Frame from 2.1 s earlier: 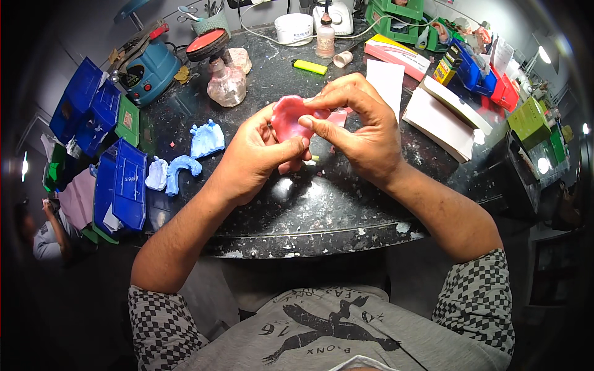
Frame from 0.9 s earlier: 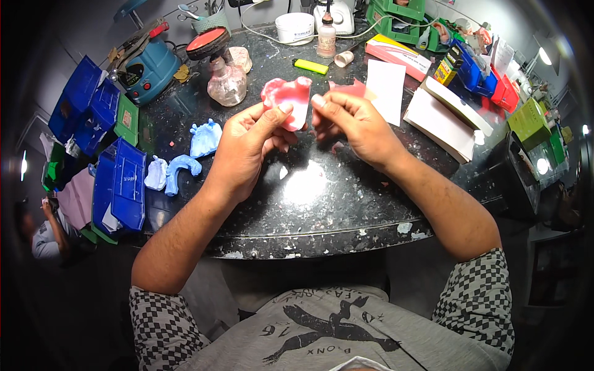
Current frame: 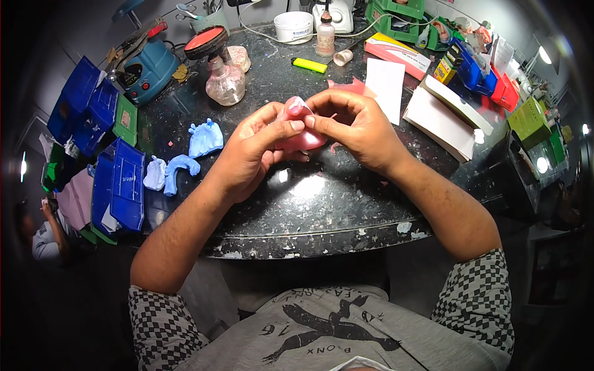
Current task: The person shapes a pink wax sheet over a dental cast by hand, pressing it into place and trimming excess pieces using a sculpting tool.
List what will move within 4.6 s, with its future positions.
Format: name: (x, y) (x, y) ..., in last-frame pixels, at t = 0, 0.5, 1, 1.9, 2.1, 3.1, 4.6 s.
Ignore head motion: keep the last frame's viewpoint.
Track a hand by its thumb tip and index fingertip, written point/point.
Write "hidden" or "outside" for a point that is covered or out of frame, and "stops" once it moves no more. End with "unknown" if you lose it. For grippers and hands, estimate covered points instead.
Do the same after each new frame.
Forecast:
dental cast covered in pink wax: (298, 127) (262, 100) (272, 102) (266, 102) (265, 115) (286, 132) (289, 133)
left hand: (292, 117)/(302, 110) (245, 84)/(264, 90) (247, 85)/(274, 87) (244, 83)/(273, 92) (253, 87)/(284, 104) (270, 91)/(308, 130) (309, 142)/(293, 115)
right hand: (308, 121)/(304, 115) (367, 51)/(365, 64) (358, 64)/(360, 68) (335, 92)/(339, 87) (336, 93)/(331, 87) (313, 138)/(304, 108) (317, 136)/(312, 116)

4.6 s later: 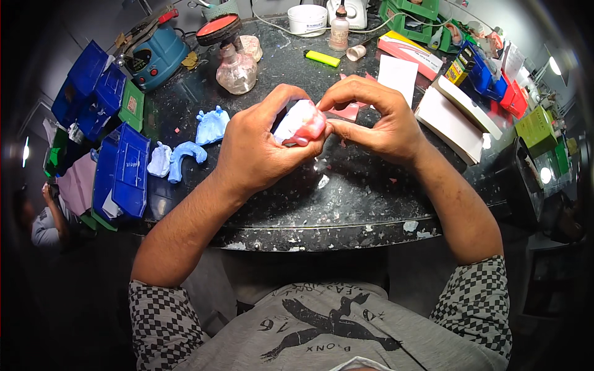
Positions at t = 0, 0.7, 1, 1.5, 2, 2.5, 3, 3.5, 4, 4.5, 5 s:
dental cast covered in pink wax: (301, 124) (285, 106) (287, 110) (282, 110) (278, 114) (286, 115) (292, 105) (280, 96) (266, 89) (273, 104) (267, 100)
metal sculpting knife: hidden hidden hidden hidden hidden (433, 99) (429, 89) (432, 93) (434, 98) (429, 87) (432, 7)
thick white notebook: (458, 118) (458, 118) (458, 118) (458, 118) (454, 128) (475, 149) stops
left hand: (321, 135)/(306, 106) (270, 75)/(304, 99) (275, 79)/(310, 99) (272, 75)/(295, 103) (279, 76)/(292, 106) (282, 85)/(296, 107) (266, 82)/(290, 91) (279, 65)/(284, 95) (264, 65)/(269, 79) (275, 80)/(274, 92) (261, 75)/(268, 91)
right hand: (330, 129)/(325, 108) (369, 66)/(380, 69) (387, 51)/(375, 58) (387, 69)/(403, 47) (427, 116)/(441, 85) (452, 122)/(460, 89) (439, 100)/(440, 95) (438, 96)/(443, 94) (438, 100)/(443, 97) (438, 91)/(441, 90) (413, 15)/outside

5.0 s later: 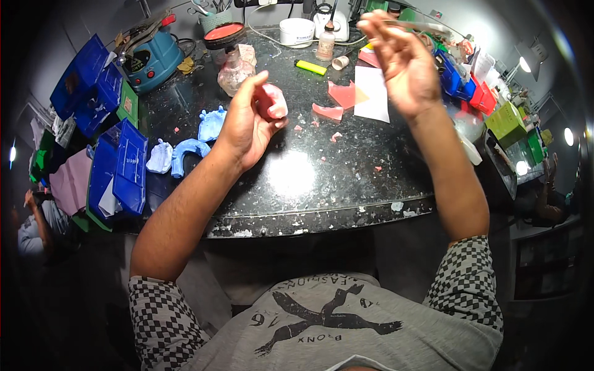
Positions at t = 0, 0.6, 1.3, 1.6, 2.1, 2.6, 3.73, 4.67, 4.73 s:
dental cast covered in pink wax: (272, 101) (277, 129) (286, 110) (285, 108) (298, 108) (295, 104) (300, 93) stops
metal sculpting knife: (413, 26) (344, 128) (345, 125) (342, 127) (349, 119) (350, 116) (357, 128) (355, 137) (353, 141)
left hand: (268, 79)/(273, 93) (269, 90)/(290, 108) (278, 87)/(285, 98) (264, 86)/(289, 98) (289, 85)/(302, 93) (284, 87)/(297, 90) (302, 87)/(298, 74) (293, 81)/(305, 81) (291, 83)/(306, 82)
right hand: (397, 32)/(378, 17) (321, 119)/(312, 96) (323, 118)/(317, 100) (318, 118)/(312, 99) (326, 115)/(324, 94) (329, 112)/(327, 91) (330, 114)/(334, 95) (326, 126)/(337, 108) (323, 125)/(336, 107)

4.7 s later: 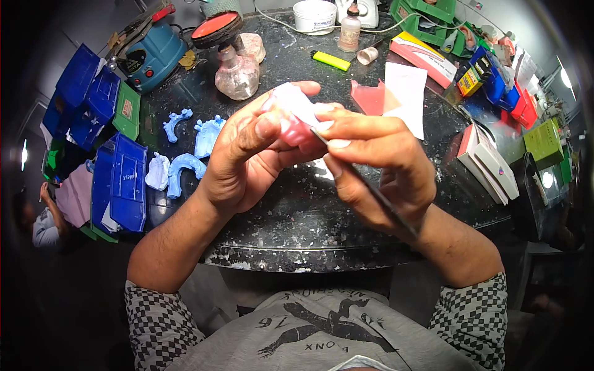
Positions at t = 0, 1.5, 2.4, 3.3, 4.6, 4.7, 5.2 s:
dental cast covered in pink wax: (293, 117) (296, 114) (297, 112) (293, 110) (298, 108) (298, 109) (308, 96)
metal sculpting knife: (364, 181) (364, 184) (370, 177) (364, 184) (371, 133) (370, 132) (375, 119)
left hand: (270, 112)/(310, 89) (294, 126)/(303, 80) (293, 128)/(308, 82) (299, 131)/(296, 74) (256, 83)/(312, 101) (255, 83)/(309, 99) (273, 85)/(309, 100)
right hand: (324, 159)/(339, 143) (333, 156)/(343, 149) (330, 148)/(343, 131) (325, 154)/(331, 136) (329, 127)/(329, 110) (328, 128)/(327, 112) (337, 109)/(336, 93)

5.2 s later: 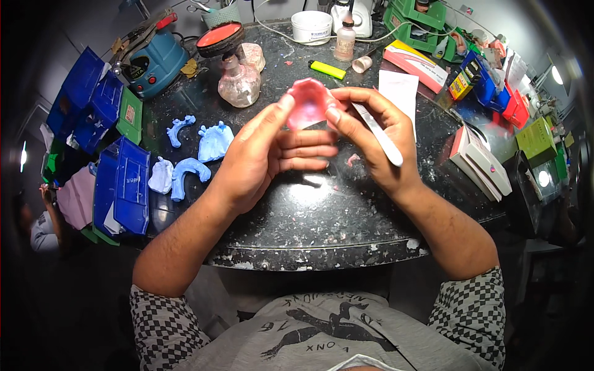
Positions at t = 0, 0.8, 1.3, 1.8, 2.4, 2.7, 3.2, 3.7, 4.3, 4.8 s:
dental cast covered in pink wax: (308, 103) (298, 98) (310, 101) (322, 112) (327, 106) (325, 113) (322, 122) (301, 113) (303, 120) (298, 127)
metal sculpting knife: (370, 123) (377, 116) (370, 121) (375, 121) (379, 117) (373, 116) (369, 119) (361, 134) (371, 134) (364, 143)
left hand: (277, 93)/(309, 107) (284, 103)/(295, 98) (294, 115)/(302, 102) (307, 140)/(307, 99) (276, 114)/(281, 77) (323, 149)/(313, 96) (323, 144)/(321, 95) (309, 127)/(297, 100) (306, 147)/(308, 87) (309, 152)/(306, 94)
right hand: (336, 115)/(334, 100) (342, 107)/(336, 90) (330, 120)/(329, 102) (340, 116)/(334, 92) (347, 106)/(335, 93) (343, 116)/(337, 91) (337, 125)/(332, 92) (329, 142)/(331, 113) (327, 145)/(333, 110) (332, 142)/(335, 116)

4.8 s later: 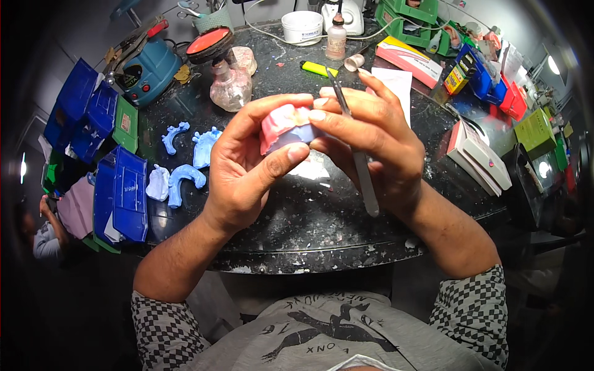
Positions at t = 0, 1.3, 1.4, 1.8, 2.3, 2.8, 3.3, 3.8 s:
dental cast covered in pink wax: (287, 130) (295, 144) (295, 144) (295, 141) (299, 117) (295, 116) (304, 112) (300, 115)
metal sculpting knife: (355, 143) (368, 134) (368, 138) (371, 144) (380, 132) (372, 125) stops
left hand: (298, 155)/(294, 96) (293, 172)/(297, 136) (292, 172)/(295, 136) (291, 170)/(292, 131) (289, 150)/(315, 132) (282, 118)/(280, 88) (293, 133)/(292, 93) (287, 128)/(286, 89)
right hand: (323, 144)/(323, 117) (327, 149)/(335, 114) (327, 149)/(335, 117) (323, 149)/(337, 128) (326, 123)/(312, 120) (323, 117)/(313, 111) (326, 119)/(316, 102) (325, 117)/(317, 104)

